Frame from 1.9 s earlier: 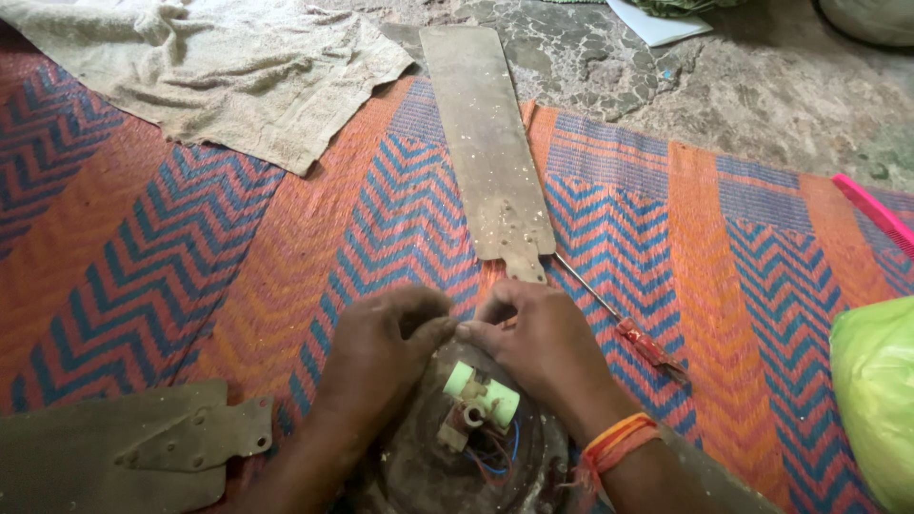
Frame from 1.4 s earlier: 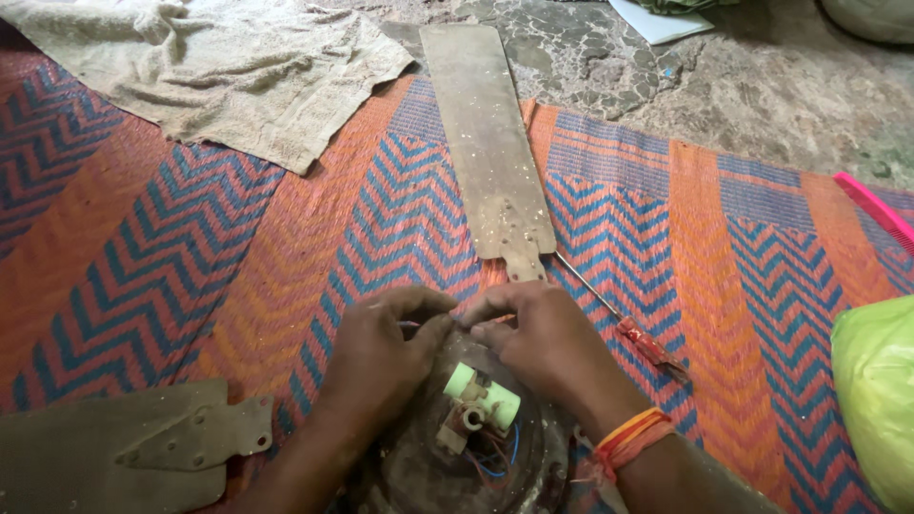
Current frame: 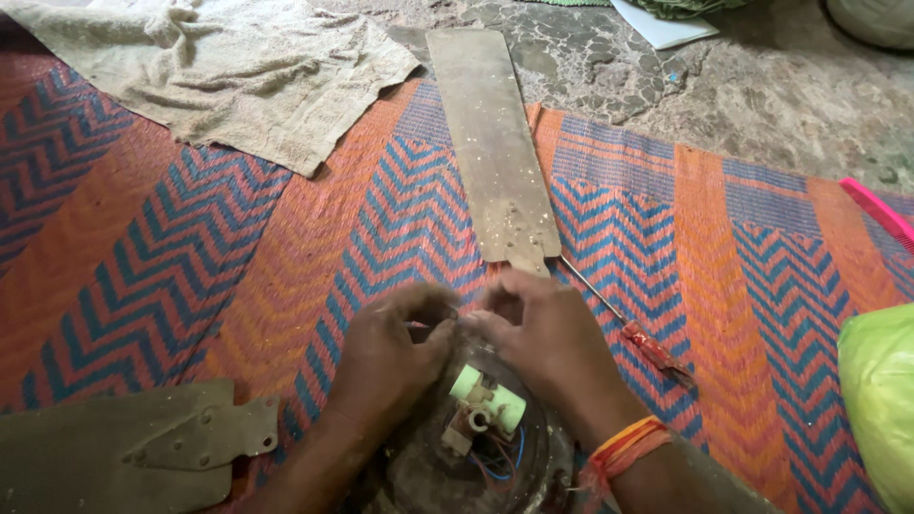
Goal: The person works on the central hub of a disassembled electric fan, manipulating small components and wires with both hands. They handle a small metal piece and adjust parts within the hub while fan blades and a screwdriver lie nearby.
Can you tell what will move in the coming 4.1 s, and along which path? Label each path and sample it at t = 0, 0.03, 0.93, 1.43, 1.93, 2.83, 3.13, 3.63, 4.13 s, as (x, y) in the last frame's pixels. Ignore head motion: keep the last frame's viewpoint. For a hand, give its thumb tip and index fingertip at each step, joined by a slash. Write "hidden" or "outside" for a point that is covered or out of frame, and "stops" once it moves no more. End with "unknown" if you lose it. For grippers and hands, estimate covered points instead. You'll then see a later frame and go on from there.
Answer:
round metal fan motor hub with green capacitor: (477, 434) (477, 434) (469, 433) (465, 433) stops
left hand: (456, 320)/(452, 297) (456, 320)/(451, 292) (456, 327)/(444, 327) (449, 327)/(440, 328) (443, 321)/(447, 321) (448, 320)/(446, 335) (447, 319)/(446, 324) stops
right hand: (470, 325)/(477, 309) (466, 321)/(461, 296) (471, 324)/(477, 319) (458, 320)/(464, 319) (453, 324)/(454, 315) (459, 329)/(457, 324) stops

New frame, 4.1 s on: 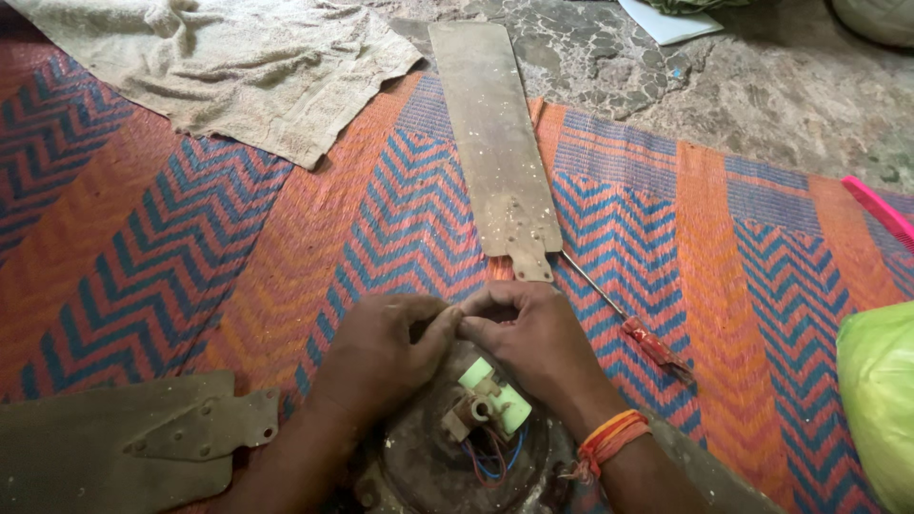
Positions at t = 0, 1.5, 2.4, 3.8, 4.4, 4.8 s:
left hand: (456, 315)/(450, 317) (453, 327)/(442, 321) (462, 327)/(454, 309) (449, 322)/(424, 324) (458, 323)/(427, 318) (454, 316)/(431, 311)
right hand: (463, 325)/(460, 322) (508, 355)/(491, 322) (488, 338)/(475, 308) (492, 336)/(476, 310) stops

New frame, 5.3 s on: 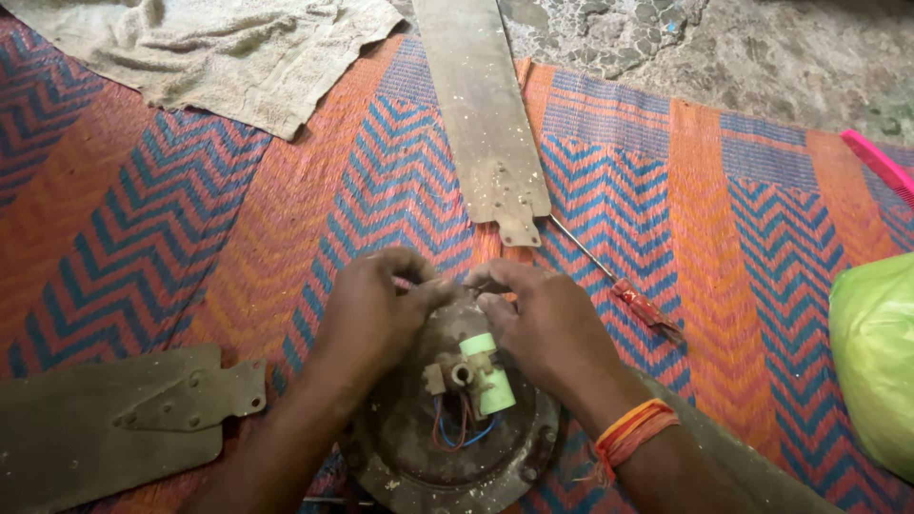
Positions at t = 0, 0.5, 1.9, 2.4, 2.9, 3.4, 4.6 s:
left hand: (443, 291)/(432, 294) (449, 287)/(449, 282) (452, 286)/(444, 274) (451, 289)/(434, 288) (454, 287)/(440, 290) (446, 293)/(443, 287) (356, 465)/(329, 449)
right hand: (485, 305)/(476, 284) (488, 309)/(478, 289) (481, 299)/(481, 290) (481, 295)/(484, 285) (480, 297)/(483, 286) (489, 297)/(496, 294) (550, 468)/(554, 439)

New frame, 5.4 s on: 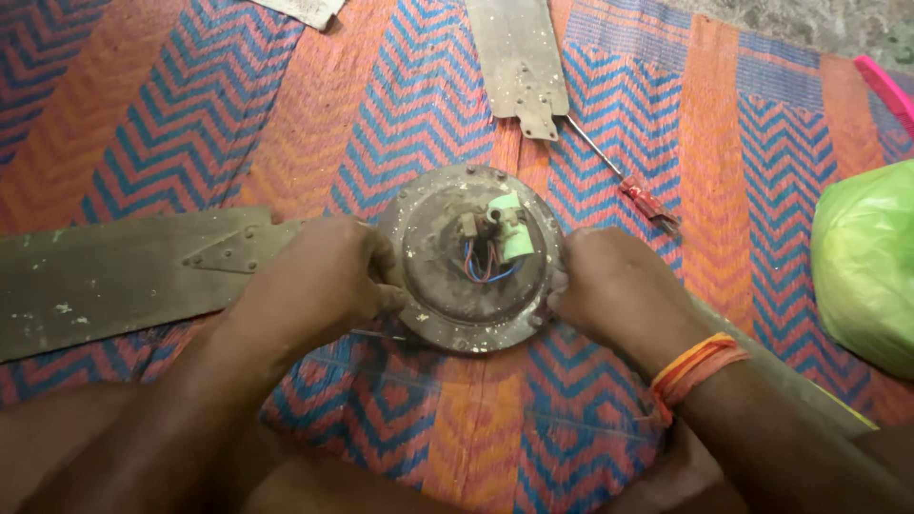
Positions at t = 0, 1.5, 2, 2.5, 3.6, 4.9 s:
paint-speckled brown fan blade: (111, 280) (111, 280) (111, 280) (42, 236) (657, 26) (675, 8)
dusty brown fan blade: (516, 54) (516, 54) (516, 54) (516, 54) (516, 54) outside
left hand: (404, 304)/(383, 295) (395, 294)/(385, 281) (304, 282)/(270, 168) (303, 229)/(280, 146) (632, 210)/(701, 119) (544, 83)/(513, 91)
right hand: (560, 293)/(570, 270) (560, 283)/(558, 274) (557, 286)/(570, 283) (563, 209)/(574, 207) (681, 104)/(633, 95) (714, 98)/(680, 96)

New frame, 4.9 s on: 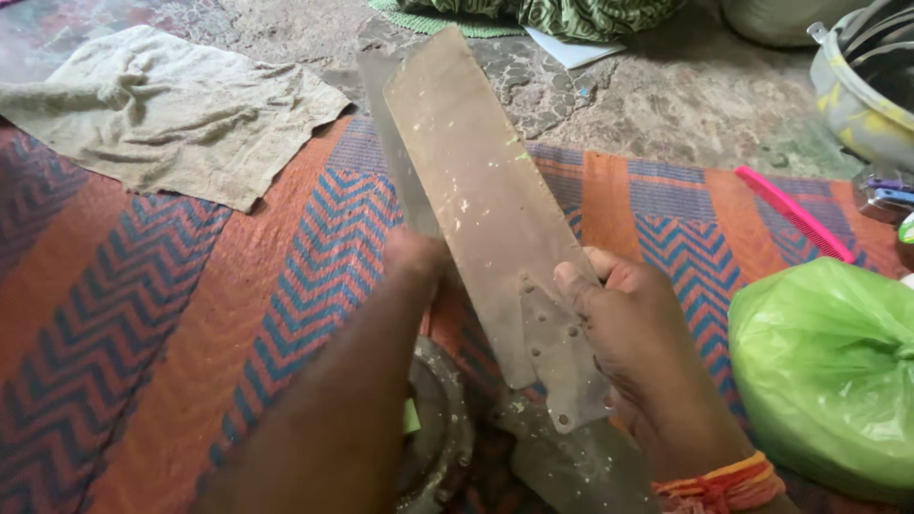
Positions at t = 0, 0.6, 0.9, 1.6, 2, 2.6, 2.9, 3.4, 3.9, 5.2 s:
round metal fan motor hub with green capacitor: (407, 424) (407, 424) (407, 424) (407, 424) (407, 424) (407, 424) (407, 424) (407, 424) (407, 424) (365, 425)
paint-speckled brown fan blade: (486, 214) (451, 200) (445, 207) (459, 202) (452, 200) (429, 210) (335, 222) (13, 354) outside outside
dusty brown fan blade: (400, 150) (367, 195) (339, 199) (390, 181) (380, 191) (360, 188) (361, 185) stops
left hand: (452, 237)/(429, 244) (359, 257)/(380, 266) (311, 290)/(332, 305) (408, 248)/(412, 248) (406, 263)/(405, 264) (365, 232)/(337, 224) (348, 272)/(361, 272) (139, 399)/(132, 392) (127, 438)/(126, 423) (233, 469)/(238, 411)
right hand: (562, 272)/(537, 267) (563, 252)/(530, 255) (560, 253)/(530, 259) (566, 252)/(535, 255) (558, 253)/(529, 258) (534, 261)/(497, 261) (458, 275)/(419, 269) (483, 307)/(483, 279) (420, 350)/(426, 337) outside/(303, 463)

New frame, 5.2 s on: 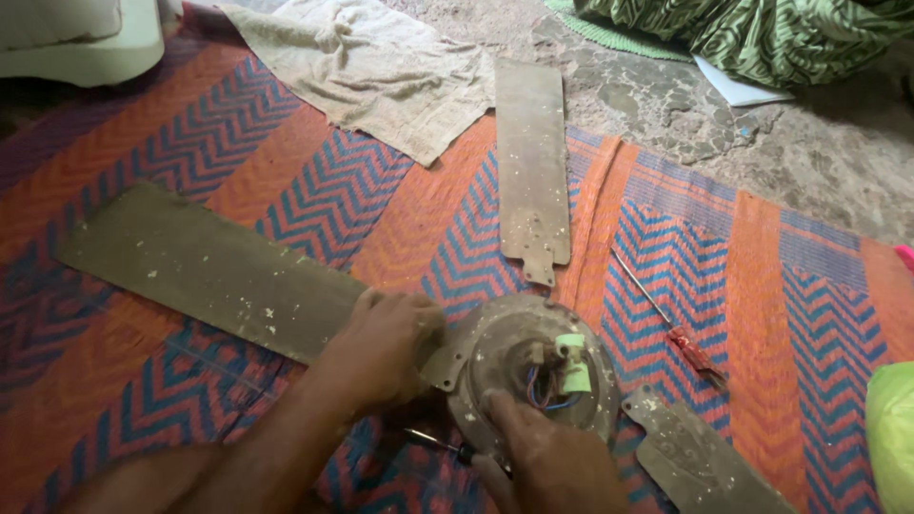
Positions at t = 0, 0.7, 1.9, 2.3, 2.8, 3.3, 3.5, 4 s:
left hand: (433, 384)/(441, 339) (435, 381)/(461, 337) (453, 360)/(459, 321) (460, 359)/(457, 340) (463, 353)/(456, 336) (461, 356)/(459, 355) (461, 354)/(452, 359) (463, 356)/(472, 343)
right hand: (483, 471)/(486, 398) (477, 451)/(473, 377) (460, 389)/(459, 353) (461, 390)/(478, 381) (454, 387)/(472, 384) (458, 384)/(469, 367) (459, 385)/(475, 380) (468, 385)/(462, 377)

